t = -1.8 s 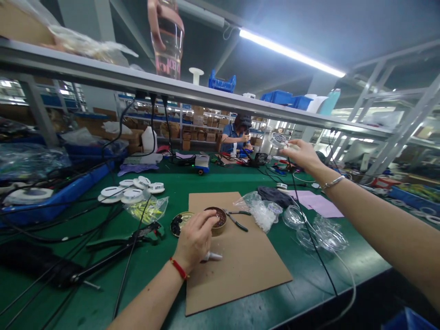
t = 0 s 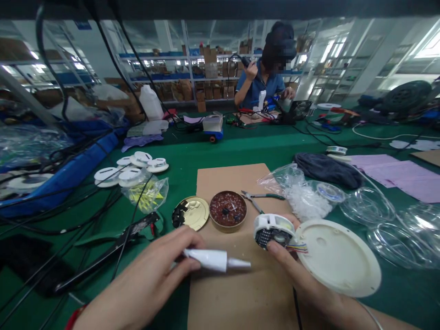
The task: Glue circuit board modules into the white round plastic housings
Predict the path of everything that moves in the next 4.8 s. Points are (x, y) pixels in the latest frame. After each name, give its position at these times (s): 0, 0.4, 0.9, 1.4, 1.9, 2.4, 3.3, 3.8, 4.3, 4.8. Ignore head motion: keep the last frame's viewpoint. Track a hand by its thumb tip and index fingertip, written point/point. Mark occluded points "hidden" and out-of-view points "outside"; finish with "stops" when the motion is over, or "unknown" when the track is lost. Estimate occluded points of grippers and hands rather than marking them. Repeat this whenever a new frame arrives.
white glue tube: (214, 260) (196, 240) (204, 245) (198, 233) (216, 273) (228, 274) stops
round circuit board module: (274, 232) (261, 245) (257, 252) (257, 249) (270, 239) (270, 239) (270, 242) (268, 242) (265, 246) (261, 260)
white round housing with black cable: (338, 258) (320, 266) (316, 271) (315, 268) (328, 265) (315, 259) (309, 261) (306, 260) (309, 248) (315, 263)
small black piece: hidden hidden hidden hidden hidden hidden hidden hidden (230, 220) (236, 231)
left hand: (198, 258)/(202, 259) (181, 236)/(185, 225) (192, 244)/(196, 232) (188, 219)/(193, 211) (205, 266)/(203, 256) (185, 210)/(190, 209) (224, 198)/(226, 199) (228, 199)/(231, 197) (227, 221)/(221, 218) (234, 237)/(235, 230)
right hand: (268, 244)/(264, 222) (256, 257)/(252, 237) (253, 263)/(250, 244) (253, 259)/(248, 242) (265, 250)/(260, 232) (265, 250)/(259, 230) (269, 252)/(267, 233) (266, 254)/(263, 237) (269, 255)/(256, 229) (260, 271)/(247, 243)

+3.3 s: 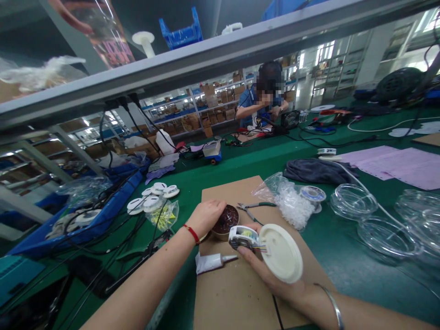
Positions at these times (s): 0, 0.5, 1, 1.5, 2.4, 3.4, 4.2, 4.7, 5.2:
white glue tube: (212, 262) (212, 262) (212, 262) (212, 262) hidden (209, 263) (204, 237) (210, 241) (211, 242)
round circuit board module: (243, 238) (243, 239) (241, 242) (237, 252) (235, 255) (241, 248) (229, 250) stops
white round housing with black cable: (280, 253) (279, 252) (280, 242) (276, 252) (262, 238) (268, 234) (258, 243) stops
small black piece: hidden hidden (218, 226) (222, 234) (221, 240) hidden hidden hidden hidden
left hand: (220, 211)/(222, 212) (222, 211)/(225, 209) (215, 227)/(212, 225) (221, 238)/(222, 233) (217, 244)/(221, 242) (206, 269)/(207, 257) (193, 232)/(191, 223) (200, 243)/(196, 232) (201, 245)/(197, 234)
right hand: (242, 245)/(241, 232) (240, 247)/(239, 235) (241, 248)/(237, 231) (234, 259)/(228, 241) (235, 255)/(234, 243) (241, 250)/(241, 231) (231, 267)/(228, 231) (232, 269)/(231, 235) (232, 269)/(230, 235)

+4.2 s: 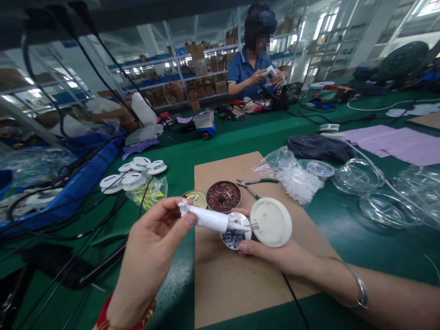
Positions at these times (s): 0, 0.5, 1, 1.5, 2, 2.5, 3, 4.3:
white glue tube: (210, 219) (217, 223) (219, 224) (219, 224) (220, 227) (219, 224) (208, 211) (219, 263)
round circuit board module: (236, 231) (237, 232) (238, 232) (237, 232) (237, 232) (237, 232) (236, 232) (245, 297)
white round housing with black cable: (271, 222) (270, 222) (270, 222) (270, 223) (270, 222) (270, 223) (270, 224) (273, 248)
left hand: (193, 213)/(189, 202) (202, 226)/(196, 213) (203, 228)/(197, 215) (202, 228)/(196, 214) (202, 230)/(196, 216) (202, 229)/(196, 215) (193, 205)/(190, 198) (168, 191)/(164, 192)
right hand: (241, 250)/(233, 210) (243, 252)/(236, 214) (243, 252)/(235, 214) (242, 252)/(235, 214) (243, 252)/(236, 214) (242, 252)/(235, 214) (243, 253)/(234, 212) outside/(223, 282)

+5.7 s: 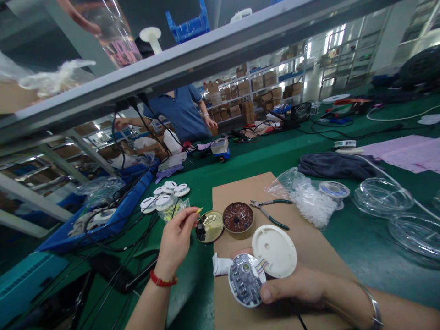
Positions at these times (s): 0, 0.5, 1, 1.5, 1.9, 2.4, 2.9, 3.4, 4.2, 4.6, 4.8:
round circuit board module: (247, 280) (245, 264) (246, 267) (247, 266) (246, 257) (227, 244) (230, 245) (230, 241) (244, 253) (244, 248) (244, 244)
white round housing with black cable: (274, 251) (276, 247) (275, 252) (275, 250) (281, 242) (262, 232) (263, 237) (261, 243) (263, 245) (262, 241) (261, 242)
small yellow piece: (199, 210) (229, 248) hidden hidden hidden (231, 232) (239, 235) (242, 237) hidden hidden hidden
left hand: (198, 215)/(201, 212) (217, 255)/(221, 249) (236, 263)/(246, 262) (241, 268)/(251, 260) (267, 304)/(249, 244) (236, 263)/(226, 225) (238, 258)/(230, 225) (231, 238)/(227, 223) (257, 276)/(238, 232) (255, 269)/(236, 229) (253, 263)/(235, 227)
right hand: (268, 307)/(233, 257) (255, 287)/(237, 245) (253, 290)/(234, 244) (253, 286)/(235, 240) (256, 265)/(248, 240) (263, 249)/(262, 204) (264, 249)/(255, 213) (255, 238)/(252, 227) (248, 259)/(249, 217) (251, 249)/(245, 229) (266, 233)/(247, 228)

